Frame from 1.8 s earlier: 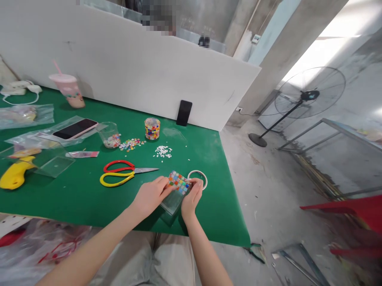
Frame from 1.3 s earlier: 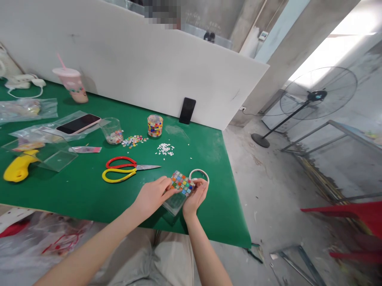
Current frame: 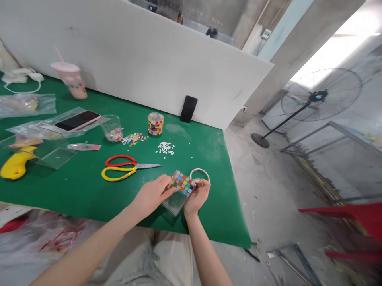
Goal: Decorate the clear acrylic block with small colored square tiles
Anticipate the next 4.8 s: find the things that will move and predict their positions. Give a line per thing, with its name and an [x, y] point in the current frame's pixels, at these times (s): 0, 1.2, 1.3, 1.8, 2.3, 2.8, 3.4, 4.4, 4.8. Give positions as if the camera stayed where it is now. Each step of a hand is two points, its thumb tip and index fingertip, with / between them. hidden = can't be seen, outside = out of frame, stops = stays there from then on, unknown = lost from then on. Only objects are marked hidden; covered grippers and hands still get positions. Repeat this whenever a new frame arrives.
left hand: [175, 188]/[165, 192] [174, 180]/[176, 166] [175, 181]/[178, 167] [178, 184]/[178, 171] [171, 178]/[175, 167] [176, 189]/[173, 168] [176, 187]/[175, 168] [144, 140]/[140, 136] [144, 136]/[140, 132]
right hand: [202, 183]/[199, 177] [196, 173]/[195, 169] [196, 173]/[195, 168] [196, 171]/[193, 167] [194, 168]/[192, 165] [194, 169]/[192, 164] [190, 167]/[190, 163] [188, 182]/[195, 183] [191, 180]/[194, 175]

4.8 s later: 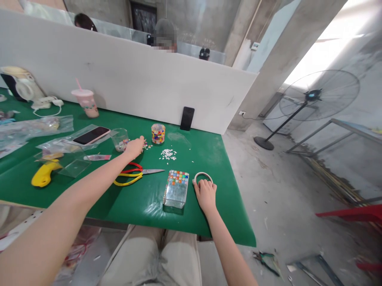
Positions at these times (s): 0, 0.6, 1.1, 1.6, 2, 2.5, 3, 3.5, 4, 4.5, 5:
thin white tape roll: [203, 182] [199, 191] [185, 207] [183, 216] [182, 218] [184, 214] [184, 217] [187, 220] [185, 220] [187, 218] [187, 217]
small orange square tile: hidden hidden hidden hidden hidden [170, 212] [172, 221] [176, 221] [177, 222] stops
left hand: [148, 145]/[145, 141] [163, 162]/[159, 179] [179, 217]/[186, 196] [171, 229]/[181, 208] [163, 208]/[167, 212] [178, 226]/[176, 208] [177, 226]/[181, 214] [181, 228]/[185, 218] [177, 212]/[174, 219] [180, 219]/[183, 214] [181, 231]/[185, 220]
right hand: [193, 181]/[196, 177] [202, 202]/[201, 210] [192, 215]/[189, 211] [199, 212]/[194, 203] [198, 221]/[195, 206] [192, 224]/[187, 206] [189, 227]/[182, 209] [193, 225]/[185, 205] [197, 221]/[196, 200] [197, 221]/[196, 199] [197, 219]/[195, 197]

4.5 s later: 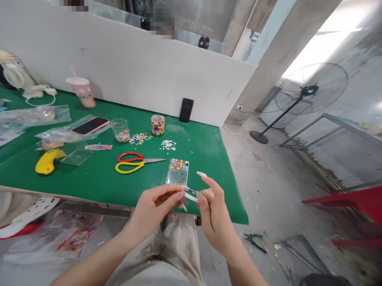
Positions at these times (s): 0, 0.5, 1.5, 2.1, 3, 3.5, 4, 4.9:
thin white tape roll: [190, 195] [190, 194] [190, 193] [190, 191] [207, 170] [196, 159] stops
small orange square tile: [182, 199] [183, 199] hidden hidden hidden hidden [187, 127] [194, 128]
left hand: [185, 195]/[187, 192] [186, 205]/[189, 196] [184, 197]/[188, 197] [185, 193]/[184, 186] [161, 152]/[160, 146] [183, 139]/[185, 134] [190, 124]/[186, 119] [191, 132]/[191, 137]
right hand: [200, 197]/[199, 177] [200, 195]/[198, 175] [195, 199]/[189, 178] [193, 197]/[188, 177] [207, 178]/[207, 168] [199, 155]/[192, 146] [195, 141]/[186, 127] [195, 126]/[190, 122]

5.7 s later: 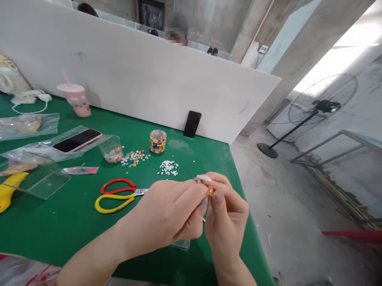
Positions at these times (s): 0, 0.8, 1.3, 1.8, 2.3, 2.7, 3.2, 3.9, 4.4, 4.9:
small orange square tile: [211, 191] [211, 186] [214, 187] [212, 186] [211, 186] [209, 186] [204, 184] [212, 181] [206, 187] hidden
left hand: [197, 196]/[198, 212] [200, 195]/[204, 207] [203, 195]/[206, 210] [202, 196]/[206, 206] [202, 193]/[203, 207] [200, 193]/[204, 203] [197, 192]/[192, 210] [167, 167]/[173, 177] [153, 156]/[150, 157] [149, 170]/[147, 165]
right hand: [213, 192]/[205, 185] [211, 180]/[202, 181] [219, 180]/[207, 181] [214, 179]/[206, 181] [214, 179]/[204, 178] [214, 178]/[204, 178] [208, 176]/[194, 177] [215, 172]/[204, 184] [214, 179]/[200, 186] [166, 221]/[162, 220]

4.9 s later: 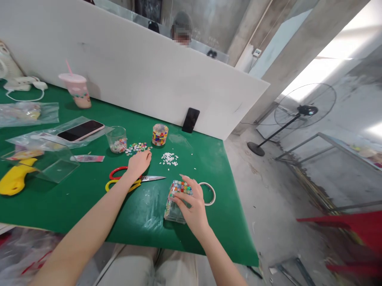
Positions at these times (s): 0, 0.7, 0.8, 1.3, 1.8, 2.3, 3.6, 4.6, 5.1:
clear acrylic block with colored tiles: [176, 202] [176, 202] [176, 202] [176, 202] [180, 202] [181, 203] [180, 207] stops
left hand: [153, 159]/[150, 155] [162, 160]/[162, 156] [166, 166]/[165, 156] [176, 188]/[173, 173] [179, 189]/[177, 175] [184, 198]/[177, 178] [180, 204]/[179, 181] [179, 205]/[179, 183] [186, 212]/[180, 185]
right hand: [173, 197]/[171, 196] [174, 200]/[173, 190] [180, 197]/[180, 184] [193, 188]/[194, 174] [192, 186]/[188, 176] [196, 190]/[189, 183] [195, 196]/[190, 187] stops

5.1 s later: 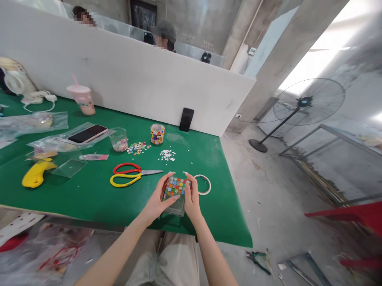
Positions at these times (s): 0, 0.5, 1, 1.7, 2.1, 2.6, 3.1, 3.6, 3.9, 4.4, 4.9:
clear acrylic block with colored tiles: [175, 195] [174, 195] [174, 196] [174, 188] stops
thin white tape roll: [202, 185] [202, 185] [202, 185] [202, 185] [200, 184] [200, 185] [206, 182] [196, 185] [195, 186] [193, 189] [187, 196]
left hand: [178, 194]/[174, 174] [177, 191]/[173, 175] [173, 187]/[173, 174] [144, 150]/[141, 147] [144, 154]/[141, 150] [143, 156]/[141, 151] [147, 148]/[144, 145] [175, 177]/[175, 182] [179, 189]/[187, 176] [173, 187]/[178, 180] [181, 188]/[178, 189]
right hand: [186, 185]/[184, 175] [185, 185]/[184, 176] [187, 184]/[184, 176] [186, 171]/[185, 165] [201, 179]/[201, 174] [197, 191]/[200, 187] [197, 183]/[199, 180] [198, 198]/[194, 196] [198, 198]/[193, 197] [199, 201]/[194, 199] [197, 201]/[191, 207]

